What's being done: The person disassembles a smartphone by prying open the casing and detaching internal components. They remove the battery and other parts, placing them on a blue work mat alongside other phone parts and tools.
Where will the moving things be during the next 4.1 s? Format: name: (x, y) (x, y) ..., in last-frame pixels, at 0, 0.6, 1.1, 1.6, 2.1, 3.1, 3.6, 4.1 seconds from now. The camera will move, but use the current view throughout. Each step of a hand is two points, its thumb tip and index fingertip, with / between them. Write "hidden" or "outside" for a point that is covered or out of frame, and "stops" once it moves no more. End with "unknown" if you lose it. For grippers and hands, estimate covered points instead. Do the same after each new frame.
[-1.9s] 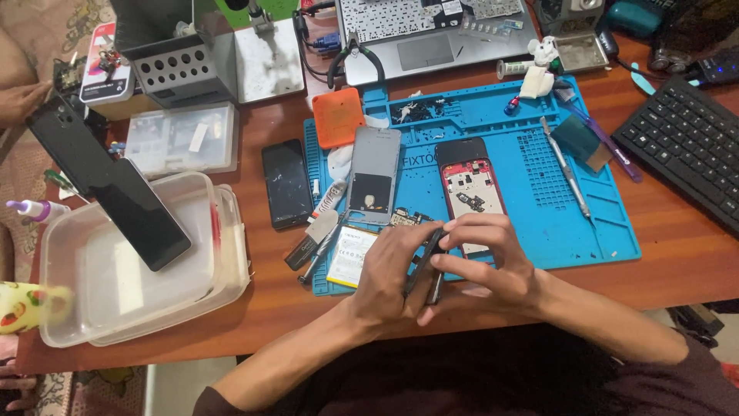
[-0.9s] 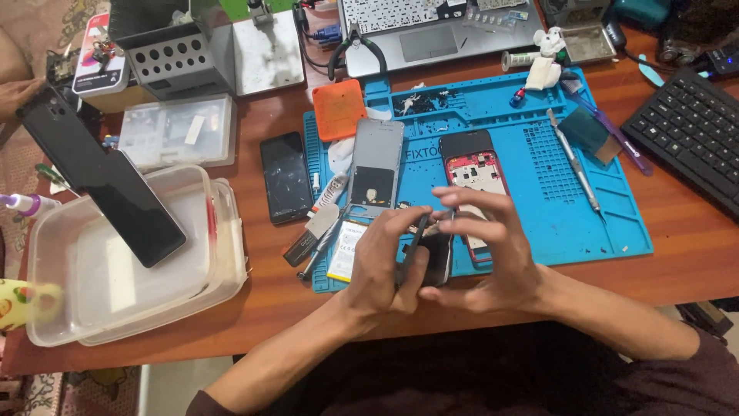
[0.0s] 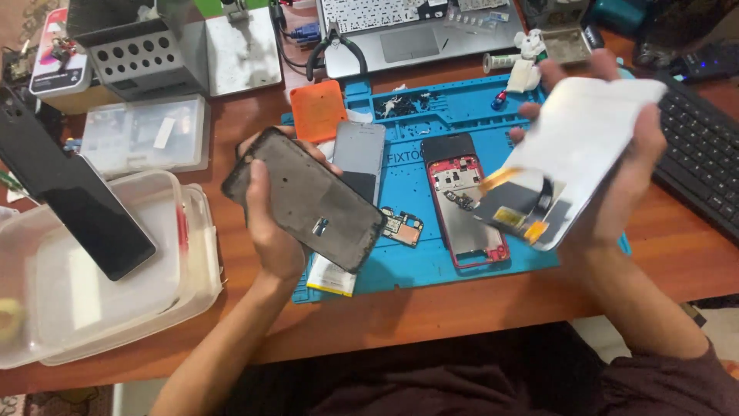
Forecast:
black phone frame: (306, 200) (339, 217) (348, 222) (353, 228) (374, 240) (397, 253) (399, 258) (394, 263)
phone display panel with orange flex cable: (568, 156) (518, 171) (519, 175) (514, 179) (509, 185) stops
left hand: (257, 160)/(291, 139) (312, 182)/(344, 162) (326, 191)/(356, 168) (342, 191)/(363, 175) (362, 192)/(380, 192) (364, 206)/(387, 197) (367, 203)/(390, 196) (367, 216)/(390, 207)
right hand: (653, 112)/(589, 56) (506, 114)/(477, 120) (507, 126)/(506, 123) (505, 135)/(541, 163) (439, 222)/(430, 175) (426, 237)/(415, 196) (422, 235)/(414, 218) (425, 223)/(423, 235)

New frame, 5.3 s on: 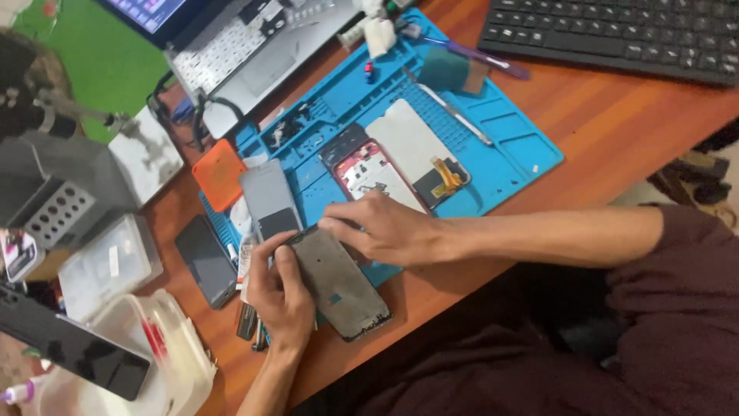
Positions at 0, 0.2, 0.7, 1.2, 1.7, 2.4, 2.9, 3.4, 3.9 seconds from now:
black phone frame: (336, 283) (319, 283) (317, 288) (309, 295) (313, 297) (317, 288) (322, 286) (325, 286) (301, 299)
left hand: (282, 251)/(294, 239) (260, 246)/(271, 229) (272, 259)/(282, 242) (260, 263)/(271, 244) (271, 268)/(276, 247) (260, 267)/(274, 244) (266, 266)/(280, 240) (260, 264)/(274, 238) (242, 268)/(256, 241)
right hand: (322, 226)/(344, 241) (321, 245)/(307, 237) (311, 226)/(326, 247) (325, 274)/(283, 235) (314, 238)/(289, 232) (321, 249)/(322, 244) (321, 248)/(334, 244) (318, 247)/(336, 247) (324, 232)/(337, 233)

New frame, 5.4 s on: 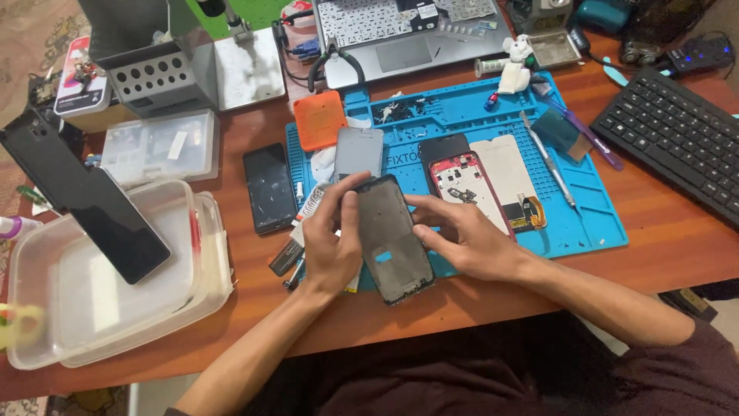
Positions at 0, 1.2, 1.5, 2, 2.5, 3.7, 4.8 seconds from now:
black phone frame: (391, 240) (410, 258) (396, 250) (404, 257) (399, 257) (406, 259) (413, 265)
left hand: (351, 194)/(365, 169) (386, 220)/(402, 193) (370, 205)/(385, 183) (385, 217)/(400, 197) (378, 215)/(394, 198) (383, 221)/(400, 200) (388, 224)/(409, 204)
right hand: (416, 226)/(394, 197) (422, 211)/(419, 232) (417, 233)/(388, 201) (423, 219)/(411, 229) (419, 237)/(393, 204) (445, 197)/(459, 213) (429, 213)/(410, 196)

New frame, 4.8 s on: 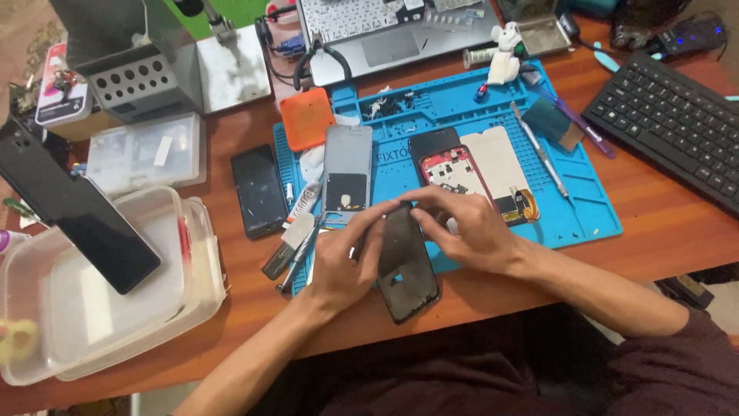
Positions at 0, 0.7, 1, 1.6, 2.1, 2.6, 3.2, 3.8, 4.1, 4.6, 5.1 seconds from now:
right hand: (419, 211)/(399, 195) (420, 217)/(395, 195) (418, 217)/(390, 196) (420, 209)/(398, 198) (420, 225)/(394, 194) (421, 232)/(403, 203) (422, 205)/(425, 212) (429, 195)/(432, 204) (417, 219)/(410, 196) (416, 207)/(416, 209) (445, 184)/(453, 196)

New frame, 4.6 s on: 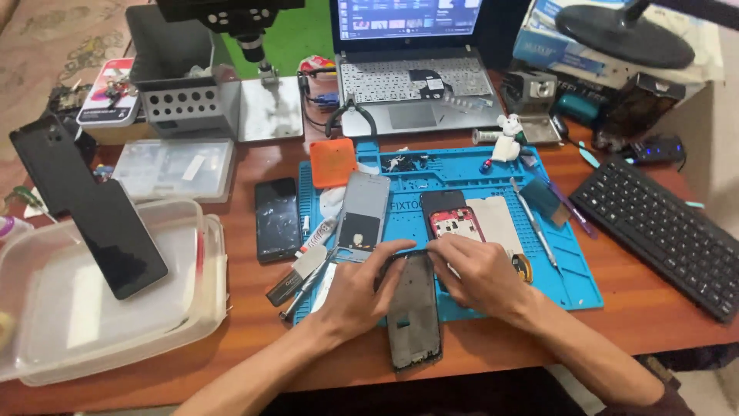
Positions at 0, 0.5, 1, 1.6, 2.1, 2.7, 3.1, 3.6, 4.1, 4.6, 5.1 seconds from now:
black phone frame: (413, 310) (409, 310) (414, 309) (417, 320) (416, 322) (408, 322) (408, 324) (408, 327) (413, 330) (417, 329) (419, 323)
left hand: (400, 264)/(414, 247) (398, 269)/(413, 252) (399, 271)/(413, 250) (409, 279)/(419, 252) (408, 266)/(426, 257) (408, 267)/(425, 261) (405, 270)/(422, 264) (406, 272)/(425, 267) (416, 273)/(432, 268) (417, 267)/(431, 263) (416, 262)/(432, 257)
right hand: (430, 254)/(429, 256) (458, 237)/(463, 249) (435, 270)/(421, 248) (432, 260)/(427, 261) (447, 248)/(442, 248) (432, 277)/(423, 269) (428, 268)/(421, 267) (430, 263)/(430, 273) (435, 263)/(439, 273) (439, 265)/(432, 259) (435, 269)/(430, 271)

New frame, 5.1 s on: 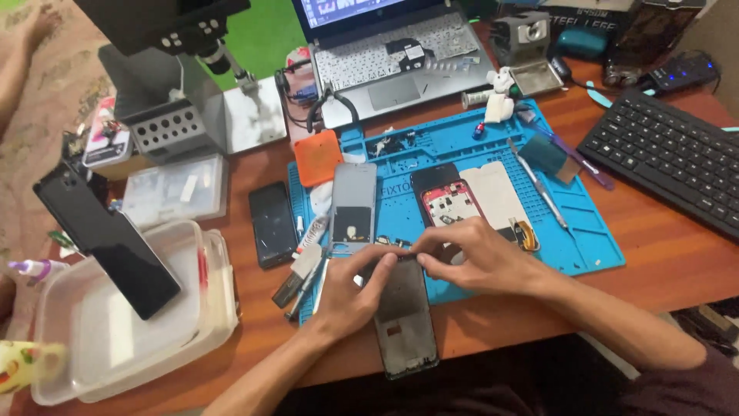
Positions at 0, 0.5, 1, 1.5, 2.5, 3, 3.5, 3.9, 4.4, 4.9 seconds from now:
black phone frame: (404, 317) (398, 322) (394, 318) (390, 325) (390, 322) (404, 332) (394, 337) (394, 329) (393, 336) (396, 329)
left hand: (395, 254)/(411, 248) (394, 264)/(400, 244) (378, 254)/(391, 237) (381, 263)/(391, 246) (373, 258)/(384, 241) (383, 266)/(397, 252) (384, 267)/(395, 251) (385, 262)/(397, 248) (383, 266)/(395, 250) (380, 255)/(391, 242)
right hand: (417, 258)/(413, 261) (415, 262)/(417, 268) (417, 255)/(422, 263) (412, 272)/(407, 276) (413, 264)/(405, 271) (410, 265)/(422, 283) (401, 273)/(427, 296) (418, 264)/(417, 283) (423, 267)/(418, 271) (426, 256)/(426, 262)

